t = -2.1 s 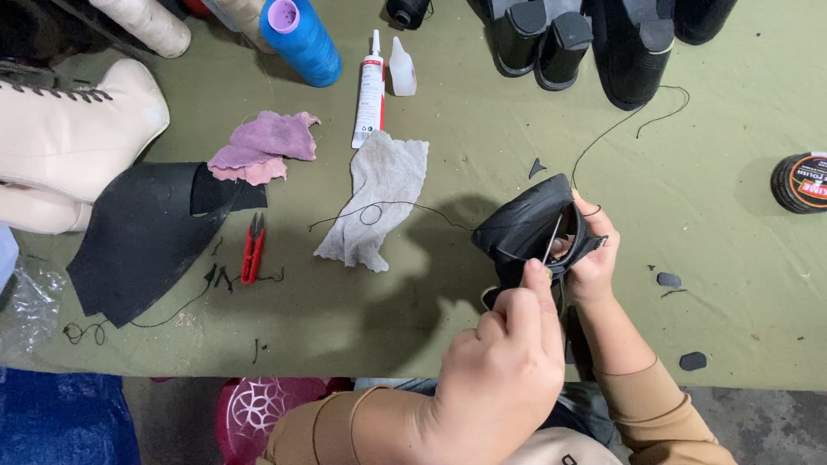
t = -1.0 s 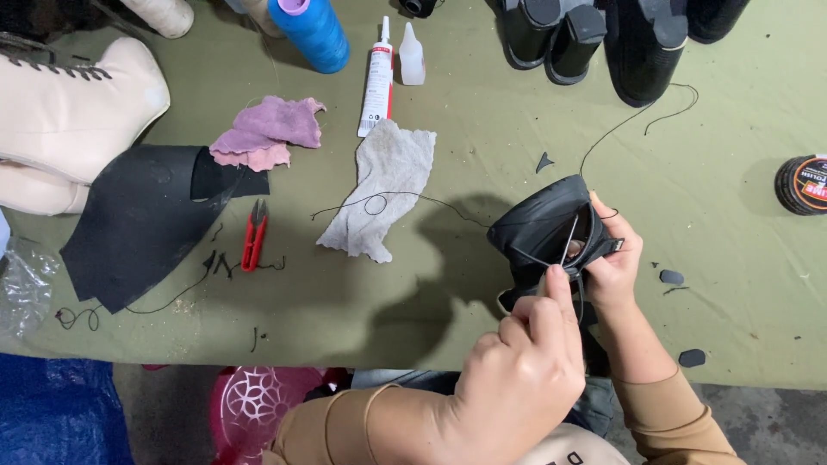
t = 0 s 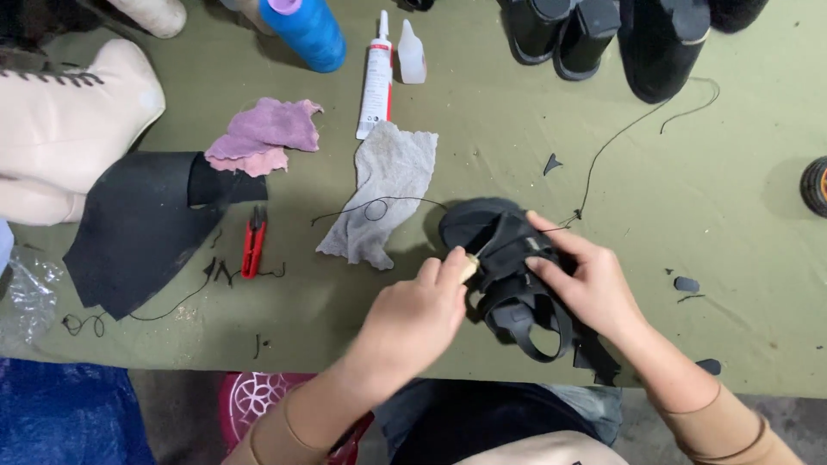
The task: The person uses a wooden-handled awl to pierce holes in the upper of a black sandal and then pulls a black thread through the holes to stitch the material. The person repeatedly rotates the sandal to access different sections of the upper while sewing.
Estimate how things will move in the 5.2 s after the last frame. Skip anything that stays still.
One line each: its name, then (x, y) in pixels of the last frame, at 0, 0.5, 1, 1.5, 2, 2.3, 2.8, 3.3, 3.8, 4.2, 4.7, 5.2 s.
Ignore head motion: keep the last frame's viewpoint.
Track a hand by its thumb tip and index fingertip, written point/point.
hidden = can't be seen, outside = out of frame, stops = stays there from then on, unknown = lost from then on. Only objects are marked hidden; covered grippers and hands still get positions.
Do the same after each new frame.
black sandal: (510, 269) (508, 258) (516, 247) (515, 248) (516, 256) (518, 256) (521, 252) (522, 252) (522, 250) (525, 251) (527, 251) (528, 244)
wooden-handled awl: (468, 267) (474, 243) (481, 248) (479, 263) (486, 258) (479, 262) (492, 253) (486, 253) (487, 255) (498, 239) stops
left hand: (460, 291)/(458, 254) (473, 263)/(458, 231) (484, 264)/(466, 235) (483, 279)/(468, 253) (478, 272)/(476, 243) (480, 268)/(475, 260) (497, 263)/(488, 264) (491, 261)/(485, 259) (489, 271)/(477, 247) (502, 242)/(494, 250) (501, 255)/(491, 252) (480, 254)/(486, 228)
right hand: (532, 263)/(528, 217) (524, 249)/(526, 215) (533, 243)/(533, 212) (535, 246)/(532, 216) (535, 252)/(532, 226) (534, 252)/(534, 224) (536, 248)/(535, 221) (535, 248)/(535, 220) (535, 245)/(534, 218) stops

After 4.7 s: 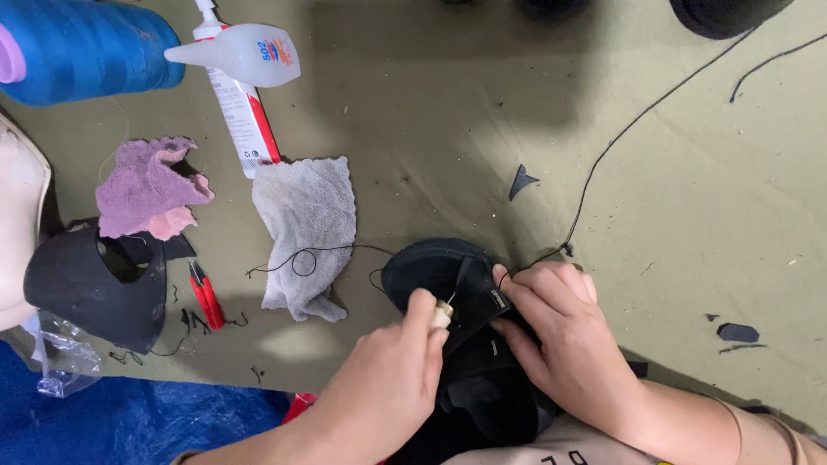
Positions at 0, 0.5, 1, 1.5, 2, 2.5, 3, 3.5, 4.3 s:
black sandal: (474, 336) (473, 333) (471, 333) (471, 334) (468, 332) (469, 333) (462, 354) (447, 402) (417, 443)
wooden-handled awl: (441, 315) (440, 302) (440, 303) (438, 305) (443, 294) (432, 300) (413, 321) (414, 368) (401, 386)
left hand: (443, 338)/(431, 333) (418, 336)/(426, 291) (415, 339)/(426, 292) (440, 314)/(430, 321) (416, 320)/(430, 283) (431, 322)/(423, 281) (419, 327)/(409, 305) (400, 377)/(410, 369) (402, 401)/(397, 378)
right hand: (493, 320)/(492, 274) (492, 320)/(493, 271) (490, 322)/(491, 276) (491, 324)/(493, 276) (489, 320)/(490, 276) (493, 323)/(499, 278) (478, 374)/(479, 346) (494, 405)/(473, 394) (456, 457)/outside

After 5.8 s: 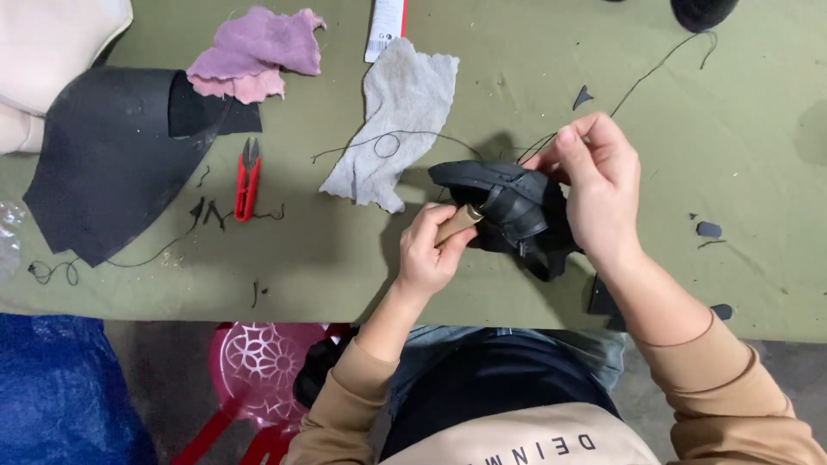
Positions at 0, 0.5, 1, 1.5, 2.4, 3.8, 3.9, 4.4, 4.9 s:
black sandal: (514, 209) (541, 221) (534, 215) stops
long black stitching thread: (558, 134) (617, 65) (585, 62) (558, 143) (544, 133) (545, 136) (546, 139) (550, 150) (552, 150)
right hand: (564, 128)/(555, 145) outside/(668, 23) (648, 52)/outside (537, 129)/(542, 152) (542, 135)/(539, 133) (532, 168)/(533, 161) (531, 166)/(532, 160) (539, 161)/(530, 150) (544, 164)/(542, 161)

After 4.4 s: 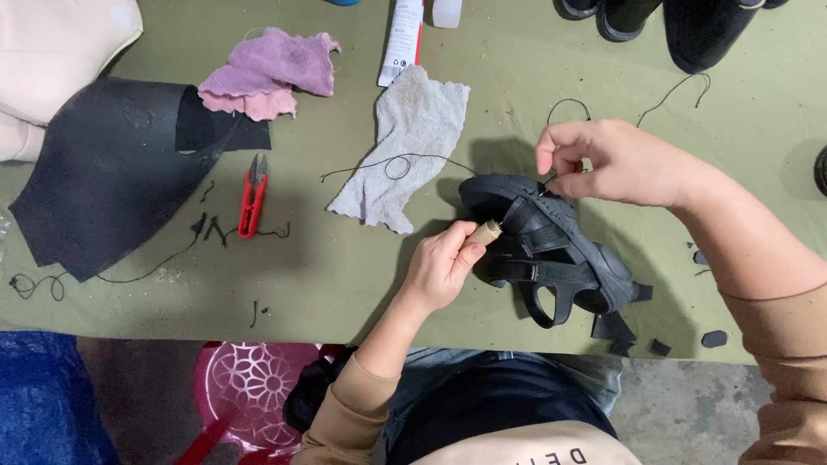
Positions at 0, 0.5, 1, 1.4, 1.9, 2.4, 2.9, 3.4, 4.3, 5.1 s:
black sandal: (548, 245) (549, 243) (550, 246) (548, 247) (548, 247) (549, 251) (544, 253) (547, 258) (544, 302) (542, 272)
wooden-handled awl: (483, 234) (483, 233) (484, 236) (483, 236) (483, 237) (480, 246) (477, 249) (478, 251) stops
left hand: (476, 244)/(475, 241) (479, 244)/(476, 239) (478, 245)/(476, 242) (477, 246)/(477, 241) (478, 246)/(476, 239) (490, 261)/(473, 238) (488, 264)/(472, 240) (490, 266)/(473, 242) (483, 265)/(485, 248) (492, 265)/(484, 243)
right hand: (556, 190)/(547, 179) (562, 193)/(560, 190) (558, 194)/(553, 195) (554, 194)/(552, 194) (554, 197)/(553, 194) (559, 201)/(552, 199) (553, 206)/(551, 200) (558, 215)/(551, 213) (567, 233)/(575, 232) (565, 210)/(570, 204)

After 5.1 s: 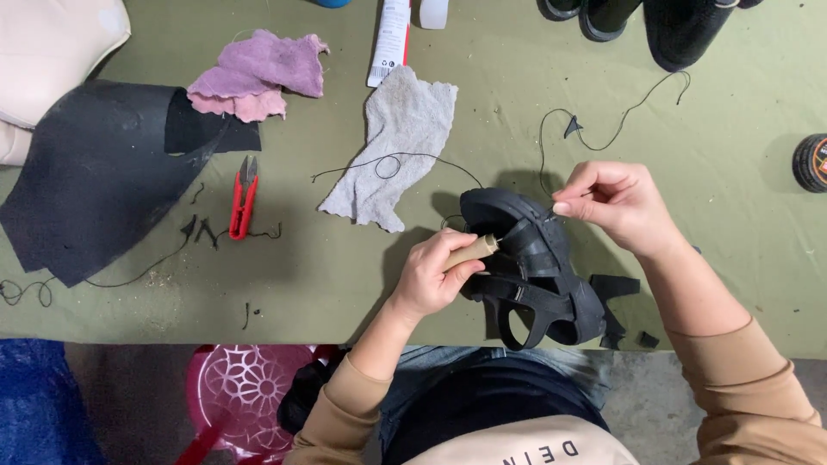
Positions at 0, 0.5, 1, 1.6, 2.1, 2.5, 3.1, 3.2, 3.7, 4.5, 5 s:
long black stitching thread: (544, 178) (543, 178) (583, 167) (598, 158) (593, 162) (591, 162) (589, 166) (589, 165) (591, 164) (547, 192) (570, 185)
right hand: (553, 206)/(558, 200) (569, 227)/(555, 214) (550, 235)/(573, 241) (568, 210)/(555, 195) (551, 225)/(544, 201) (548, 223)/(542, 198) (558, 204)/(549, 207) (553, 204)/(545, 208) (557, 224)/(546, 186) (541, 206)/(542, 199) (557, 200)/(554, 198)

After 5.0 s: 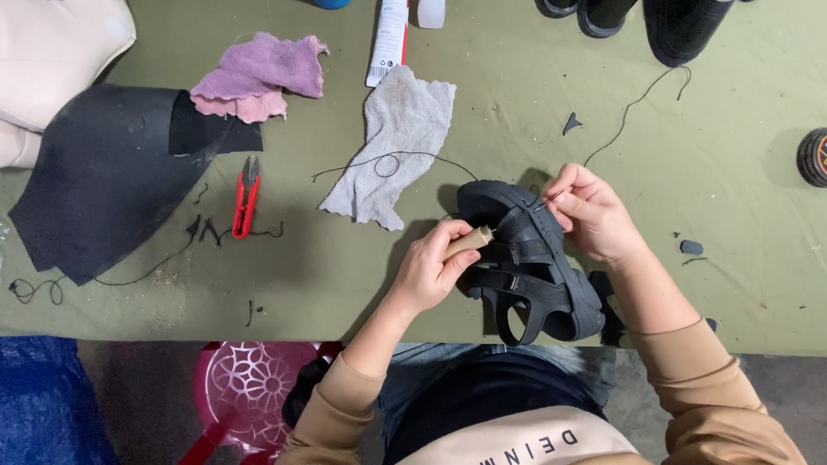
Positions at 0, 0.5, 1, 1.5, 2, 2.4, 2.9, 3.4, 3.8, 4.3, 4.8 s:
wooden-handled awl: (472, 240) (473, 240) (485, 235) (484, 238) (480, 237) (483, 243) (481, 244) (476, 246) (472, 262) stops
long black stitching thread: (569, 181) (591, 158) stops
left hand: (478, 252)/(469, 232) (478, 251)/(471, 231) (492, 251)/(470, 237) (473, 238)/(472, 265) (488, 258)/(458, 248) (473, 244)/(473, 269) (486, 264)/(460, 256) (483, 267)/(454, 258) (464, 253)/(473, 284) (474, 268)/(459, 282) (480, 280)/(452, 263)
right hand: (554, 196)/(551, 194) (541, 273)/(544, 227) (539, 250)/(561, 213) (540, 247)/(553, 216) (541, 242)/(552, 192) (537, 243)/(544, 204) (537, 238)/(550, 195) (531, 240)/(548, 193) (533, 245)/(545, 198) (530, 241)/(545, 195) (528, 244)/(537, 205)

